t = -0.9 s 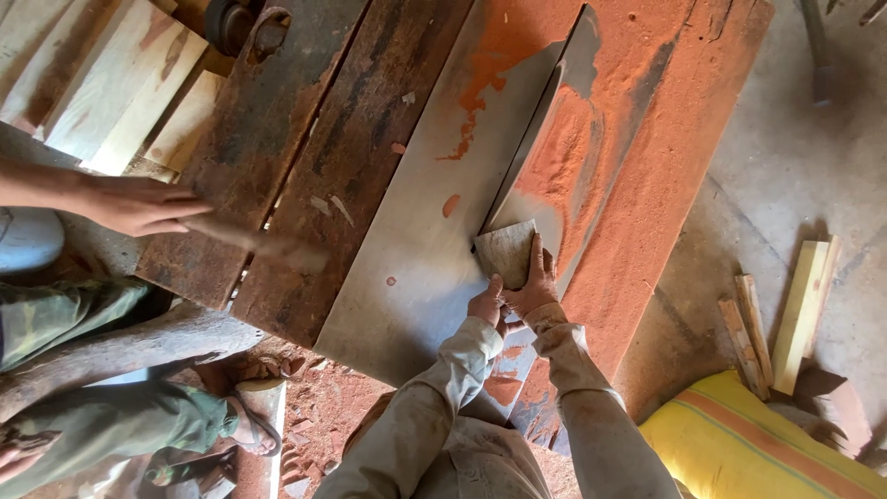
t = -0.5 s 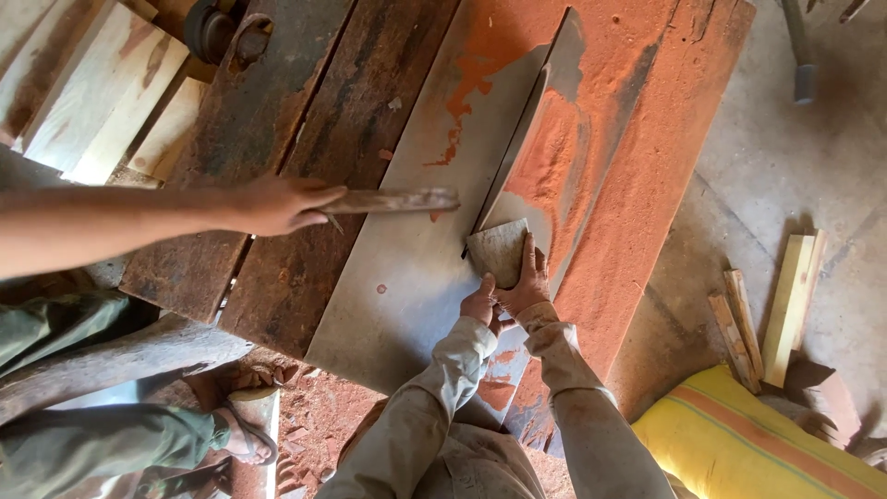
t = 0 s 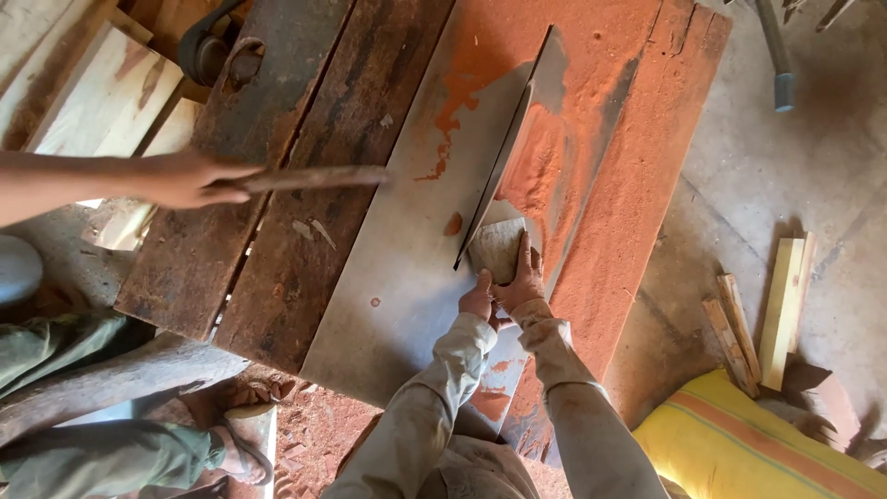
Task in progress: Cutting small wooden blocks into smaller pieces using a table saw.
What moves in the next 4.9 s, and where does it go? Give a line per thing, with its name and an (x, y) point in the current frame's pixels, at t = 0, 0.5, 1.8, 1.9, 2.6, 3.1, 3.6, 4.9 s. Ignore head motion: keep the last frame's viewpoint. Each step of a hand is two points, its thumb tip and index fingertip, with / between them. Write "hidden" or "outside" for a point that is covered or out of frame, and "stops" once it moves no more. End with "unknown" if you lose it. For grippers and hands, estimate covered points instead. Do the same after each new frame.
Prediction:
small grey-brown wooden block: (498, 243) (487, 353) (486, 275) (486, 273) (485, 267) (487, 263) (488, 258) (485, 320)
left hand: (486, 269)/(493, 280) (486, 391)/(464, 378) (484, 301)/(473, 306) (484, 300)/(473, 306) (487, 292)/(477, 296) (489, 285)/(475, 291) (487, 281)/(475, 287) (483, 344)/(467, 345)
right hand: (482, 280)/(527, 230) (494, 414)/(522, 341) (483, 312)/(522, 256) (483, 310)/(522, 254) (483, 301)/(523, 247) (482, 295)/(524, 243) (480, 290)/(526, 239) (476, 362)/(519, 304)

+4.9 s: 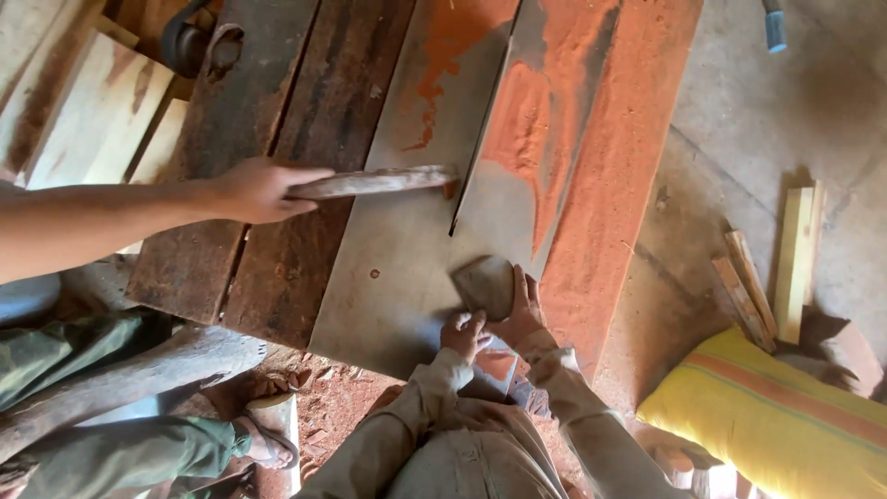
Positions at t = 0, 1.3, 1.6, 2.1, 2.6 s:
small grey-brown wooden block: (485, 286) (479, 240) (480, 237) (482, 231) (484, 224)
left hand: (486, 310)/(471, 314) (489, 255)/(479, 269) (490, 250)/(478, 265) (491, 245)/(480, 259) (487, 240)/(485, 252)
right hand: (478, 324)/(516, 265) (482, 267)/(510, 217) (483, 264)/(512, 214) (484, 257)/(514, 209) (475, 248)/(515, 202)

